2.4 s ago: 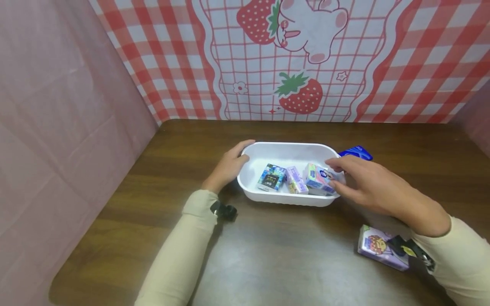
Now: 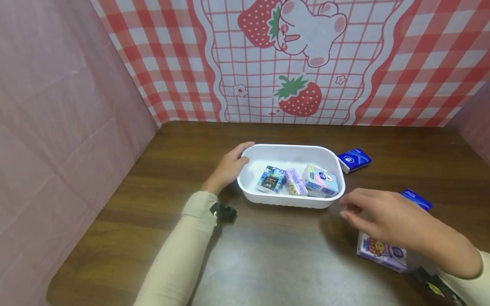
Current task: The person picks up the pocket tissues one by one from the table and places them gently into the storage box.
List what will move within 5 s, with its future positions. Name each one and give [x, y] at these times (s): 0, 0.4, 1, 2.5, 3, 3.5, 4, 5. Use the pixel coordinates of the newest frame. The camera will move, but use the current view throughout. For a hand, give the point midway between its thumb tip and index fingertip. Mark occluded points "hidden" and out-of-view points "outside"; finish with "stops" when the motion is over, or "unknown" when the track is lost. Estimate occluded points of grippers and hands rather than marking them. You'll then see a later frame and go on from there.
purple cartoon pocket tissue pack: [382, 251] [382, 251] [382, 251] [371, 247] [370, 247] [367, 243] [366, 242] [362, 242]
right hand: [343, 213] [344, 218] [344, 223] [351, 244] [350, 243] [349, 240] [346, 235] [341, 224]

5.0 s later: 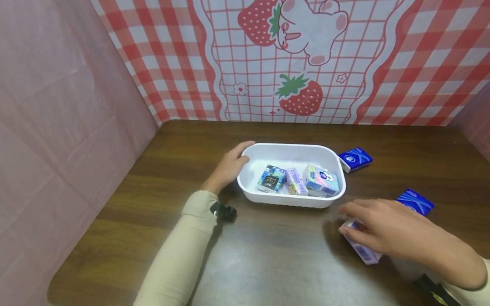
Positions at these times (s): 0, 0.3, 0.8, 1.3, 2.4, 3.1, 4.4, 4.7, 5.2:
purple cartoon pocket tissue pack: [362, 242] [360, 241] [356, 235] [351, 230] [348, 224] [342, 215] [328, 198] [325, 196] [320, 188]
right hand: [341, 224] [341, 222] [339, 217] [335, 214] [333, 207] [329, 199] [322, 181] [320, 178] [316, 170]

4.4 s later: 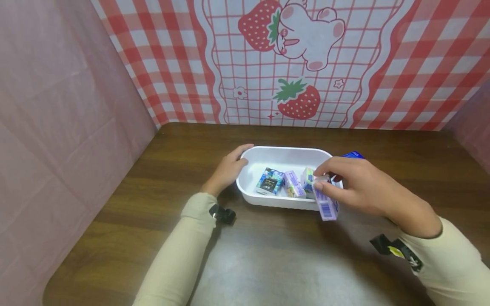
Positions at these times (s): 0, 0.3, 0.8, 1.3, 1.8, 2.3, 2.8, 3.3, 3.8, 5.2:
purple cartoon pocket tissue pack: [326, 200] [324, 198] [318, 190] [312, 183] [302, 179] [297, 178] [294, 179] [292, 177] [292, 176] [292, 172]
right hand: [320, 183] [318, 181] [314, 172] [308, 166] [300, 163] [295, 162] [293, 163] [292, 164] [292, 163] [299, 158]

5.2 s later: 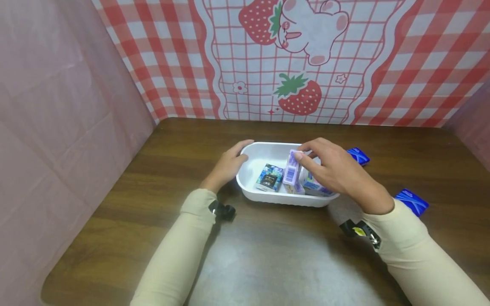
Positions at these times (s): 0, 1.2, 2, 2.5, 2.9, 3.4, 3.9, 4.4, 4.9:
purple cartoon pocket tissue pack: [292, 168] [268, 159] stops
right hand: [300, 155] [300, 154] [310, 153] [319, 150] [325, 148] [331, 147] [336, 147] [340, 148] [344, 149]

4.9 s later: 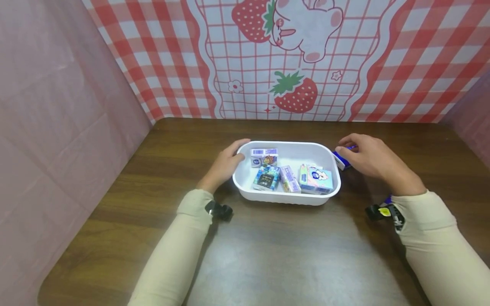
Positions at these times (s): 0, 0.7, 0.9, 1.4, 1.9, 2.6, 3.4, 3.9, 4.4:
right hand: [340, 147] [342, 150] [341, 152] [343, 153] [341, 156] [341, 158] stops

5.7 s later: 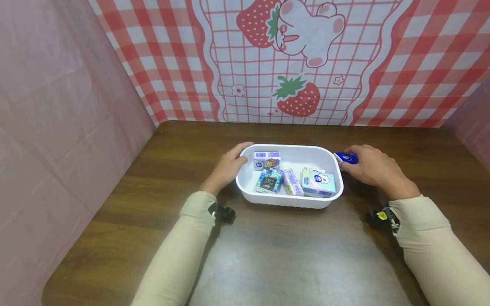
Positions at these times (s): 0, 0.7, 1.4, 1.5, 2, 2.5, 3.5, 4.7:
dark blue pocket tissue pack: [348, 158] [348, 156] [347, 154] [347, 154] [348, 151] [348, 146] [345, 141] [334, 141]
right hand: [344, 158] [346, 155] [346, 152] [346, 152] [349, 149] [350, 144] [351, 139] [342, 141]

